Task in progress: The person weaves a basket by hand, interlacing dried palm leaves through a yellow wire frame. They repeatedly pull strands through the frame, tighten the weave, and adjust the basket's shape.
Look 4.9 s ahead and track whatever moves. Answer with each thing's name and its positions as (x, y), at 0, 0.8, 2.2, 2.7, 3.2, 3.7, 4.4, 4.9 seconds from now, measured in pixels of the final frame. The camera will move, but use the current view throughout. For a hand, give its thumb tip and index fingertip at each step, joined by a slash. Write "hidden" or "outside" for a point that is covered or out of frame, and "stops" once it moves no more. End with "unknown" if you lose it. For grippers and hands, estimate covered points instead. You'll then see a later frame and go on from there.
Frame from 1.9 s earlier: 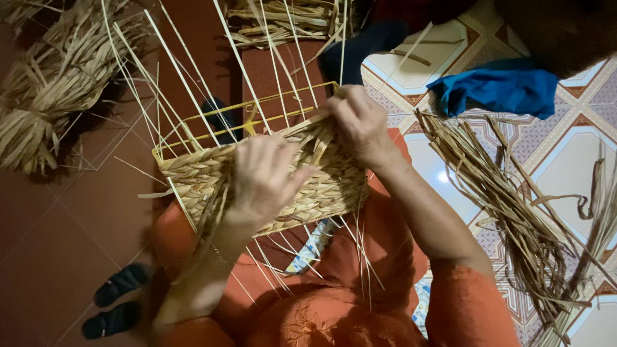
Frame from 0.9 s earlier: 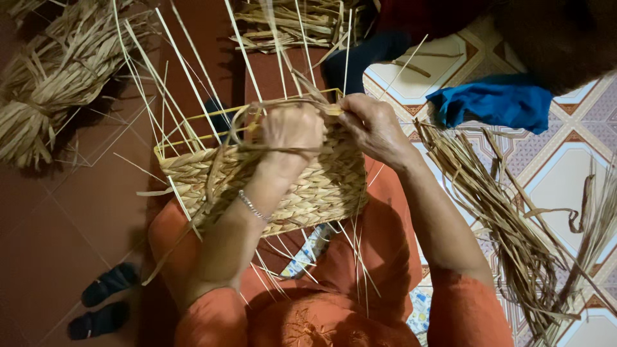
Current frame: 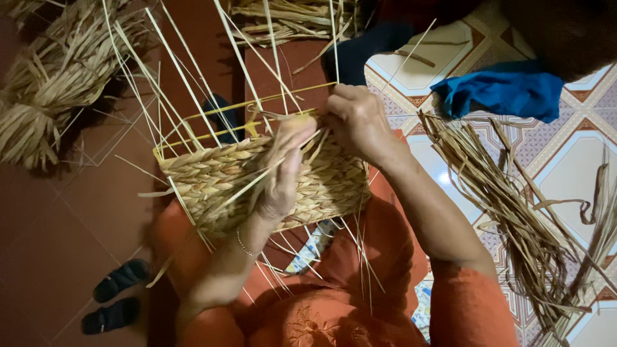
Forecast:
woven basket with yellow wire frame: (265, 173) (266, 171) (265, 171) (264, 172) (267, 170) (269, 157) (282, 156) (270, 158)
dried palm leaf strip: hidden hidden hidden hidden hidden hidden (489, 167) (415, 176)
left hand: (290, 150)/(311, 132) (231, 158)/(227, 151) (277, 107)/(281, 111) (259, 147)/(235, 115) (261, 154)/(258, 157) (176, 159)/(180, 162) (189, 156)/(196, 153) (381, 176)/(383, 159)
right hand: (323, 117)/(325, 113) (324, 104)/(330, 93) (320, 113)/(322, 110) (317, 127)/(306, 122) (309, 113)/(316, 113) (448, 127)/(445, 126) (473, 159)/(476, 160) (429, 183)/(424, 176)

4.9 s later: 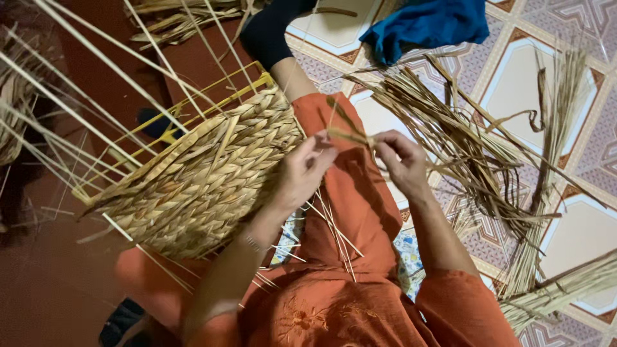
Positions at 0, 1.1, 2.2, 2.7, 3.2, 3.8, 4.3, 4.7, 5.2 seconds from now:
woven basket with yellow wire frame: (198, 169) (198, 169) (199, 190) (197, 186) (206, 185) (194, 188) (191, 190) (196, 186) (197, 184)
dried palm leaf strip: (364, 141) (61, 278) (161, 168) hidden hidden hidden hidden hidden hidden
left hand: (329, 153)/(328, 134) outside (181, 150)/(183, 144) (211, 189)/(210, 181) (191, 102)/(183, 88) (209, 174)/(225, 163) (157, 154)/(137, 130) (213, 132)/(208, 133) (220, 152)/(199, 142)
right hand: (381, 143)/(375, 137) (334, 115)/(333, 112) (237, 140)/(215, 125) (237, 127)/(214, 117) (230, 114)/(234, 112) (204, 120)/(203, 118) (215, 125)/(216, 122) (223, 141)/(222, 134) (215, 110)/(210, 87)

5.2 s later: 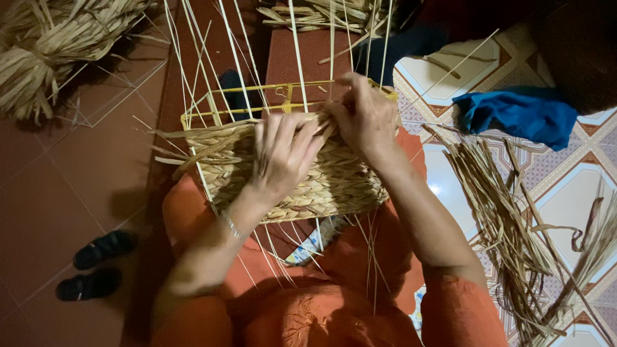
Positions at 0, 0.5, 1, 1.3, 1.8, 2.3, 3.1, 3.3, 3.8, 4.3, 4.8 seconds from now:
woven basket with yellow wire frame: (291, 157) (288, 156) (292, 161) (293, 159) (290, 162) (293, 163) (302, 163) (302, 165) (297, 164) (302, 164) (297, 162)
left hand: (322, 141)/(313, 124) (270, 132)/(263, 130) (296, 112)/(292, 84) (282, 95)/(289, 104) (281, 165)/(273, 125) (251, 146)/(252, 145) (228, 185)/(219, 159) (251, 172)/(242, 146) (206, 203)/(199, 196) (134, 161)/(138, 150) (301, 133)/(304, 121)
right hand: (332, 105)/(344, 85) (326, 127)/(315, 111) (326, 113)/(331, 113) (324, 110)/(328, 107) (317, 122)/(306, 114) (315, 105)/(323, 112) (318, 113)/(316, 112) (317, 115)/(313, 112) (307, 135)/(302, 122) (309, 141)/(308, 134) (314, 156)/(315, 145)

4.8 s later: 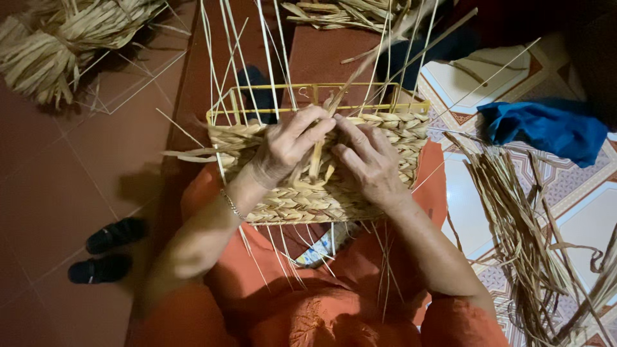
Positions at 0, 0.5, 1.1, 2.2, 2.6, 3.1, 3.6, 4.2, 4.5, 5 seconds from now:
left hand: (325, 131)/(330, 118) (320, 137)/(324, 129) (300, 110)/(291, 108) (300, 135)/(297, 139) (301, 135)/(305, 139) (300, 134)/(301, 139) (263, 96)/(255, 86) (232, 80)/(229, 73) (210, 71)/(206, 62) (299, 111)/(297, 115)
right hand: (336, 155)/(338, 143) (339, 156)/(341, 147) (333, 153)/(336, 148) (320, 164)/(332, 161) (323, 164)/(329, 158) (323, 169)/(338, 158) (329, 142)/(346, 138) (405, 117)/(416, 101) (411, 122)/(423, 107) (420, 122)/(431, 108)

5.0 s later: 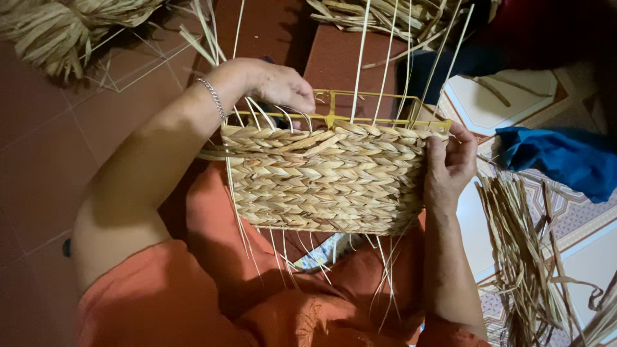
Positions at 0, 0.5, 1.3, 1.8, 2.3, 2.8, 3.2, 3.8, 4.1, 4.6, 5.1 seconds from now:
woven basket with yellow wire frame: (333, 170) (331, 166) (335, 167) (335, 166) (339, 163) (334, 159) (333, 160) (340, 158) stops
left hand: (313, 113)/(311, 115) (296, 111)/(296, 105) (286, 116)/(290, 118) (284, 127)/(283, 120) (299, 88)/(303, 99) (301, 166)/(301, 169) (291, 163)/(305, 147) (284, 220)/(267, 219) (272, 240)/(263, 235) (109, 147)/(95, 151) (288, 149)/(292, 135)
right hand: (435, 138)/(448, 125) (433, 138)/(447, 125) (437, 136)/(449, 124) (437, 135)/(451, 124) (438, 134)/(453, 122) (441, 130)/(456, 117) (438, 131)/(455, 119) (441, 128)/(458, 118) (443, 128)/(459, 118) (446, 124)/(462, 115) (367, 149)/(352, 125)

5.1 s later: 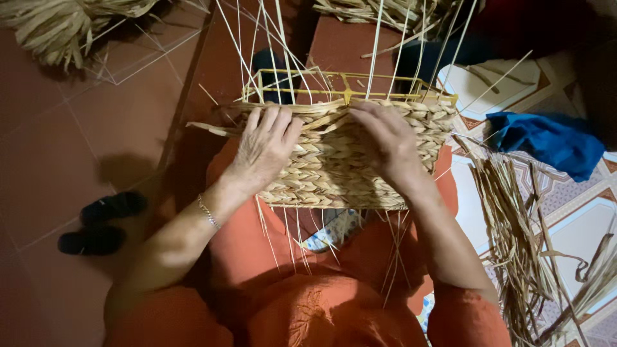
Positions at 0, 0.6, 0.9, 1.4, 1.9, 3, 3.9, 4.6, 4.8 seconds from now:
dried palm leaf strip: hidden hidden hidden hidden hidden (493, 209) (443, 181) (408, 201) (402, 212)
left hand: (293, 135)/(296, 121) (319, 122)/(317, 111) (335, 102)/(334, 97) (292, 93)/(300, 94) (292, 127)/(295, 94) (270, 112)/(260, 114) (341, 159)/(342, 155) (386, 159)/(394, 165) (394, 156)/(404, 159)
right hand: (369, 135)/(356, 110) (344, 112)/(349, 109) (348, 112)/(351, 109) (349, 110)/(346, 105) (330, 124)/(334, 113) (482, 210)/(493, 206) (446, 187)/(447, 181) (417, 211)/(414, 207) (409, 224)/(408, 219)

